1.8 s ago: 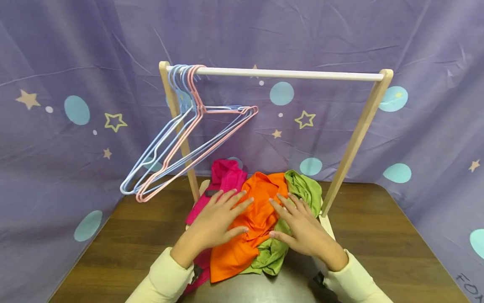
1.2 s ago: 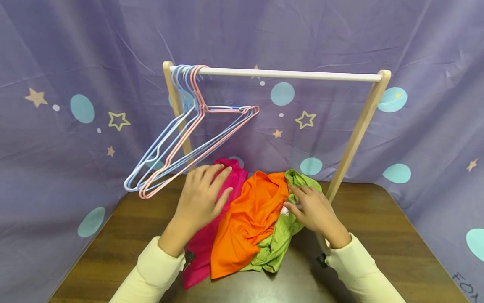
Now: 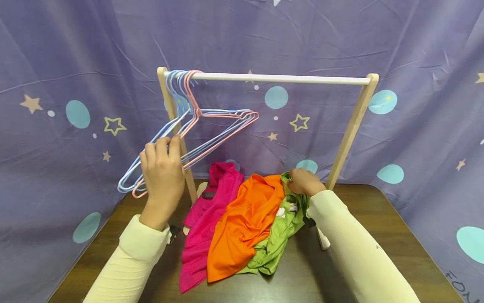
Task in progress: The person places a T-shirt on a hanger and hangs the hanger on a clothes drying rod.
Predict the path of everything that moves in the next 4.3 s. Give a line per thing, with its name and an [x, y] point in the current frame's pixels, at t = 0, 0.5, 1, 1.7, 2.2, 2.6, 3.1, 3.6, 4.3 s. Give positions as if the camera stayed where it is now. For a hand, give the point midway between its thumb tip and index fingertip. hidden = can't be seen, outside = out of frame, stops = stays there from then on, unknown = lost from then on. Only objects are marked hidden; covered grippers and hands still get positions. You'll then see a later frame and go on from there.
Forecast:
pink wire hanger: [200, 117] [202, 117] [206, 114] [214, 116] [233, 135] [240, 152] [247, 163] [246, 163] [252, 159]
left hand: [171, 140] [172, 140] [178, 136] [183, 142] [198, 160] [207, 174] [215, 183] [213, 182] [223, 180]
right hand: [283, 181] [292, 184] [293, 184] [297, 172] [292, 173] [295, 167] [295, 160] [297, 159] [289, 163]

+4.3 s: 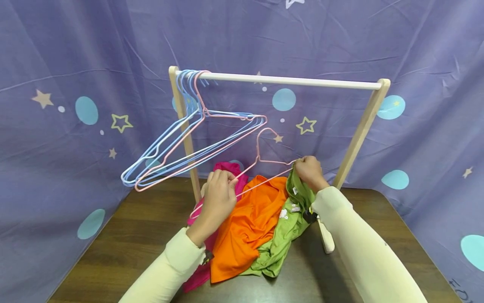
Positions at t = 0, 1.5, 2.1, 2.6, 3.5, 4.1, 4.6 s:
right hand: [295, 166] [289, 155] [278, 161] [270, 161] [278, 163] [264, 158] [260, 157]

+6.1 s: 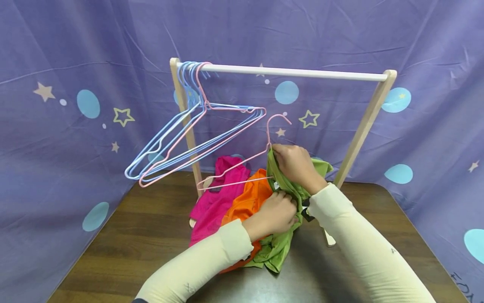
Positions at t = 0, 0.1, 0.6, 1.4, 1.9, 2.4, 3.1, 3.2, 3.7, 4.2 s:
pink wire hanger: [269, 148] [269, 148] [272, 147] [284, 150] [291, 155] [292, 162] [296, 163] [298, 162] stops
green T-shirt: [295, 206] [296, 206] [289, 199] [286, 210] [287, 211] [283, 211] [280, 212] [278, 211] [269, 210] [257, 206]
left hand: [288, 216] [288, 218] [288, 222] [260, 210] [254, 202] [248, 199] [241, 197] [239, 196] [227, 192] [214, 185]
right hand: [268, 150] [268, 150] [271, 150] [281, 153] [286, 159] [287, 166] [290, 167] stops

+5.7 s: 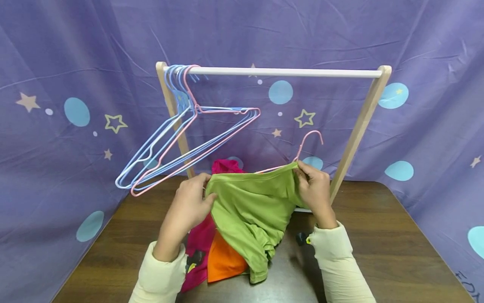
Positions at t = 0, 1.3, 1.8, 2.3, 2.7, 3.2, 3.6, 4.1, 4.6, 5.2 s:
pink wire hanger: [296, 161] [284, 163] [272, 168] [262, 163] [259, 163] [250, 154] [246, 153] [240, 152] stops
green T-shirt: [251, 212] [246, 217] [246, 217] [245, 216] [243, 216] [240, 212] [239, 210] stops
left hand: [209, 187] [214, 183] [223, 181] [216, 179] [212, 179] [206, 175] [202, 174] [195, 173] stops
right hand: [291, 165] [280, 167] [270, 172] [268, 170] [269, 171] [283, 166] [285, 167] [290, 167] [286, 167] [283, 172]

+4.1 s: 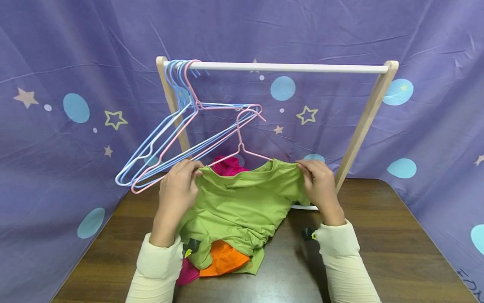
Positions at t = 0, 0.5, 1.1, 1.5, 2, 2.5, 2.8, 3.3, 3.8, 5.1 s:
pink wire hanger: [241, 149] [242, 150] [242, 150] [245, 152] [260, 157] [267, 152] [270, 150] [276, 149] [275, 150] [258, 151]
left hand: [196, 171] [198, 172] [197, 172] [199, 172] [212, 173] [205, 175] [190, 180] [173, 175] [193, 175] [197, 172]
right hand: [292, 164] [288, 165] [285, 170] [288, 168] [274, 167] [282, 164] [283, 164] [288, 162] [288, 161] [296, 160]

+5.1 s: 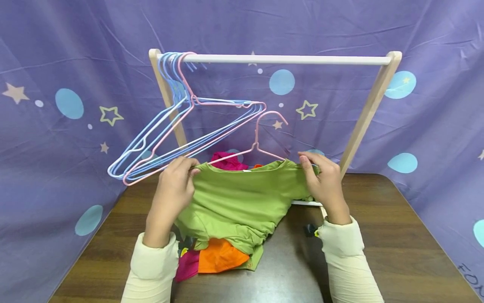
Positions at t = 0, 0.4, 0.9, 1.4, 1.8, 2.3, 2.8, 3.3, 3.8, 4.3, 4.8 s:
pink wire hanger: [256, 147] [249, 143] [246, 144] [250, 142] [253, 135] [270, 142] [285, 152] [286, 158] [282, 150] [289, 134] [298, 124]
green T-shirt: [240, 202] [238, 202] [236, 200] [237, 201] [242, 200] [251, 202] [257, 209] [254, 212] [253, 210] [256, 205] [259, 202]
left hand: [194, 169] [188, 167] [181, 165] [188, 168] [197, 169] [219, 179] [232, 186] [236, 190] [232, 190] [215, 180] [146, 152]
right hand: [295, 156] [291, 160] [296, 161] [300, 156] [284, 154] [252, 167] [257, 166] [265, 165] [261, 159] [266, 145] [274, 138]

